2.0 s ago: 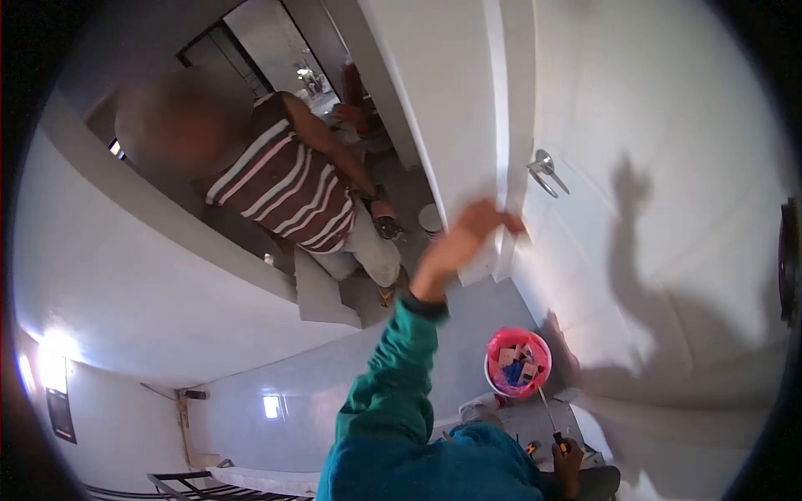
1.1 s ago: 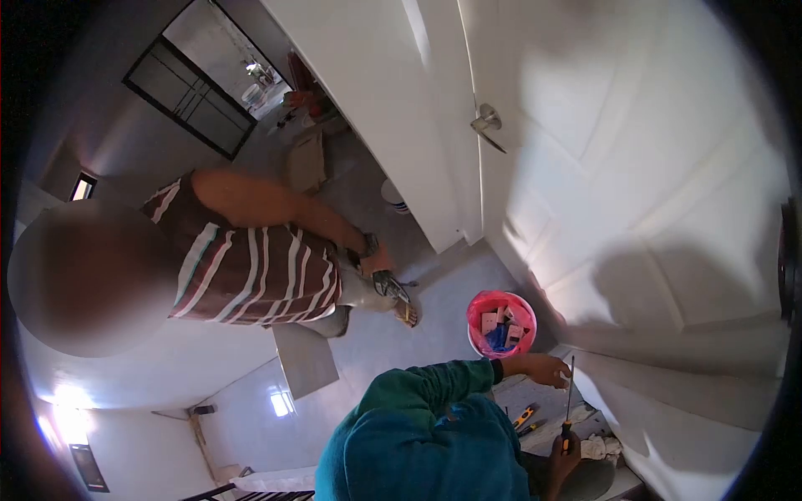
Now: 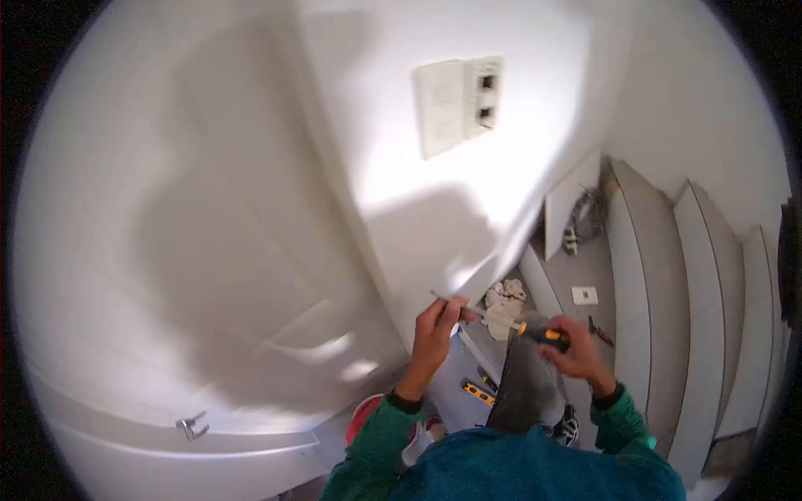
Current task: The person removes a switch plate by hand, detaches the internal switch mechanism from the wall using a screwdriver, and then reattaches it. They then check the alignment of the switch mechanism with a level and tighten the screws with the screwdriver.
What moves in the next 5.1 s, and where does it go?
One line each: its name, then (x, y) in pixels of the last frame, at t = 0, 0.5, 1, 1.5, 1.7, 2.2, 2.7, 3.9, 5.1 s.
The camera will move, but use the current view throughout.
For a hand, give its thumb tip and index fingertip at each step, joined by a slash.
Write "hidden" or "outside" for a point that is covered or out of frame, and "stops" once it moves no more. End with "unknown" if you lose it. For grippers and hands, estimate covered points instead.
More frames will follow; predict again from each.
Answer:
black and orange screwdriver: (523, 329) (608, 251) (597, 225) (599, 221) (598, 223) (598, 216) (587, 205) (583, 219) (607, 218)
left hand: (455, 303)/(465, 304) (547, 183)/(554, 179) (534, 161)/(540, 157) (533, 157)/(539, 150) (529, 157)/(530, 150) (539, 156)/(541, 147) (514, 140)/(522, 137) (517, 152)/(527, 148) (586, 319)/(594, 287)
right hand: (538, 352)/(543, 329) (622, 285)/(628, 267) (613, 258)/(620, 239) (620, 252)/(620, 234) (613, 263)/(626, 233) (613, 250)/(629, 238) (644, 258)/(650, 236) (605, 261)/(627, 245) (612, 259)/(632, 238)

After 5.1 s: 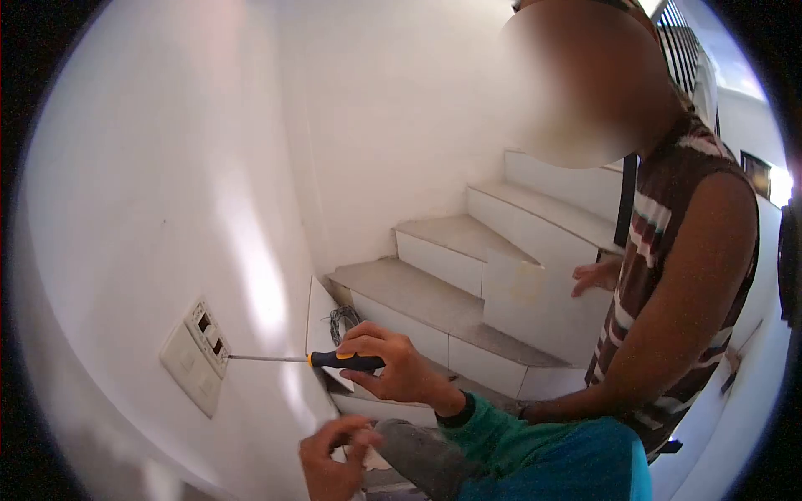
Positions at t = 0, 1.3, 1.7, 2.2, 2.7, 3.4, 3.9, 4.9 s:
black and orange screwdriver: (312, 359) (313, 349) (313, 348) (314, 348) (313, 346) (311, 347) (312, 343) (321, 345)
left hand: (370, 432)/(354, 408) (248, 357)/(253, 341) (243, 357)/(242, 345) (245, 356)/(241, 344) (244, 358)/(240, 345) (243, 356)/(241, 343) (596, 462)/(631, 417) (261, 345)/(264, 338)
right hand: (346, 377)/(340, 353) (344, 361)/(346, 339) (344, 359)/(347, 337) (343, 358)/(345, 335) (342, 358)/(344, 335) (341, 358)/(343, 334) (342, 346)/(343, 327) (349, 350)/(351, 332)

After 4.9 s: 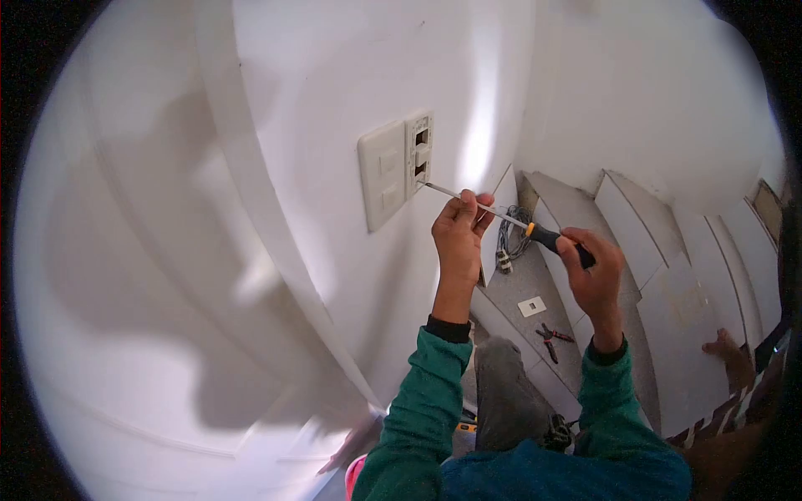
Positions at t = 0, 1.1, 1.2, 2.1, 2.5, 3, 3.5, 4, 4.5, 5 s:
black and orange screwdriver: (530, 229) (529, 230) (528, 230) (527, 231) (507, 214) (537, 226) (523, 229) stops
left hand: (468, 193)/(473, 189) (455, 188)/(460, 183) stops
right hand: (552, 252)/(565, 237) (549, 254)/(561, 239) (549, 254)/(562, 239) (550, 259)/(557, 236) (563, 245)/(569, 219) (559, 241)/(560, 227) stops

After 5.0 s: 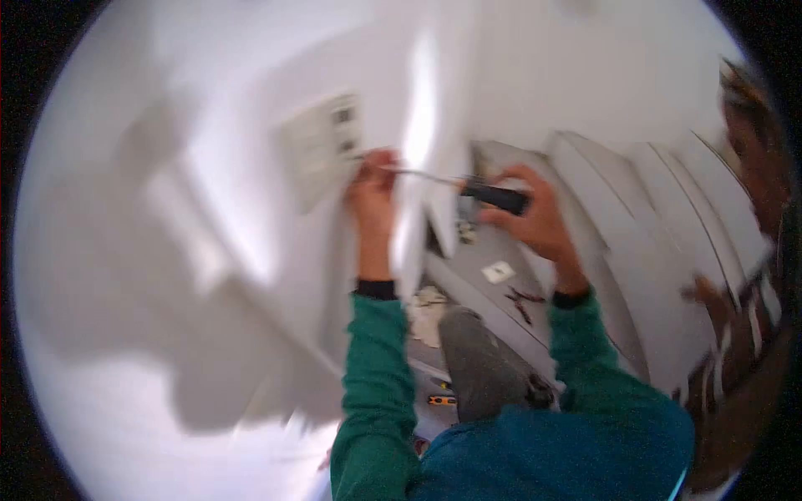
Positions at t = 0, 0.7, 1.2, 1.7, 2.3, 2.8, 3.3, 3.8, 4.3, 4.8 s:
black and orange screwdriver: (464, 187) (447, 189) (450, 191) (458, 183) (456, 185) (556, 182) (531, 243) (511, 296) (469, 299) (469, 303)
left hand: (368, 160)/(377, 151) (368, 159)/(371, 152) (367, 160)/(372, 156) (648, 384)/(677, 380) (621, 313)/(624, 298) (397, 180)/(406, 174) (422, 109)/(469, 86) (381, 253)/(389, 242) (448, 323)/(446, 313) (434, 311)/(434, 303)
right hand: (483, 210)/(498, 186) (473, 214)/(484, 190) (478, 222)/(488, 193) (480, 210)/(486, 187) (478, 208)/(485, 181) (584, 179)/(590, 164) (530, 221)/(491, 162) (498, 275)/(471, 241) (482, 277)/(483, 265) (490, 315)/(486, 294)

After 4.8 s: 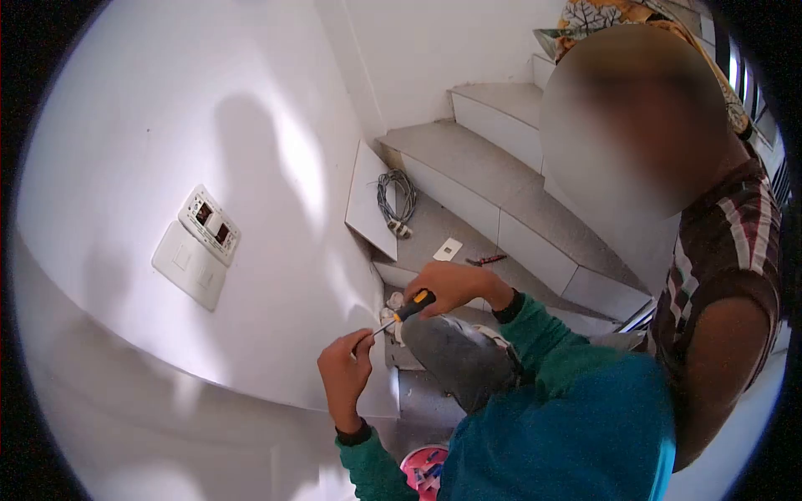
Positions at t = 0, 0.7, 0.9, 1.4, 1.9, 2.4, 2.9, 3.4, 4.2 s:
black and orange screwdriver: (397, 317) (404, 278) (401, 278) (393, 283) (385, 278) (411, 272) (475, 272) (480, 280) (424, 241)
left hand: (366, 340)/(363, 332) (343, 306)/(339, 298) (323, 289)/(315, 277) (303, 301)/(293, 287) (305, 304)/(295, 289) (300, 308)/(293, 294) (306, 304)/(299, 296) (301, 314)/(296, 306) (299, 292)/(295, 280)
right hand: (423, 318)/(412, 300) (419, 296)/(418, 278) (415, 296)/(414, 277) (405, 300)/(404, 282) (397, 298)/(398, 282) (424, 292)/(425, 275) (485, 294)/(488, 277) (493, 301)/(497, 283) (453, 264)/(447, 241)

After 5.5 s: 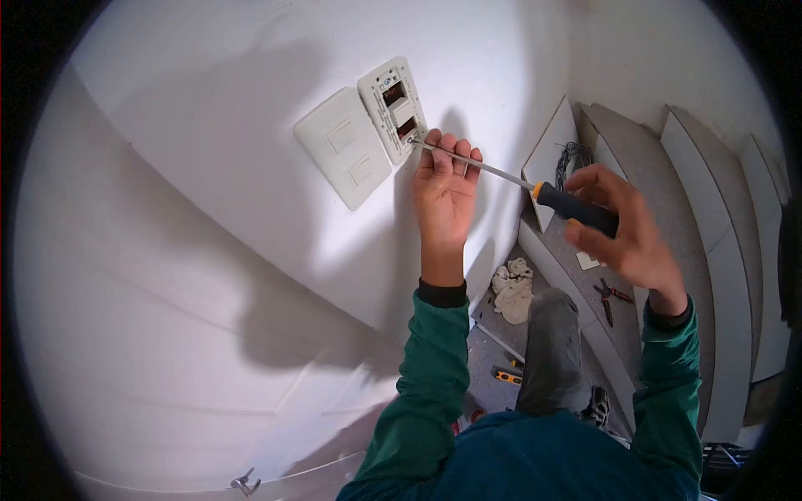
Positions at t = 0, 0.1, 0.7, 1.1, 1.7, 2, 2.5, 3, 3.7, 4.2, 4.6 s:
black and orange screwdriver: (536, 190) (535, 190) (531, 184) (531, 183) (534, 177) (534, 181) (612, 97) (502, 88) (400, 32) (484, 100) (564, 143)
left hand: (429, 150)/(438, 130) (429, 155)/(435, 134) (434, 143)/(436, 130) (428, 138)/(436, 132) (430, 141)/(437, 133) (421, 138)/(431, 133) (427, 171)/(401, 122) (409, 159)/(376, 79) (413, 161)/(367, 75) (473, 150)/(427, 112) (446, 104)/(455, 91)
right hand: (578, 234)/(571, 204) (578, 229)/(572, 196) (566, 226)/(569, 193) (565, 224)/(570, 188) (568, 224)/(581, 192) (569, 229)/(579, 191) (589, 114)/(572, 109) (509, 108)/(500, 120) (411, 68)/(411, 49) (504, 128)/(500, 99) (600, 180)/(594, 149)

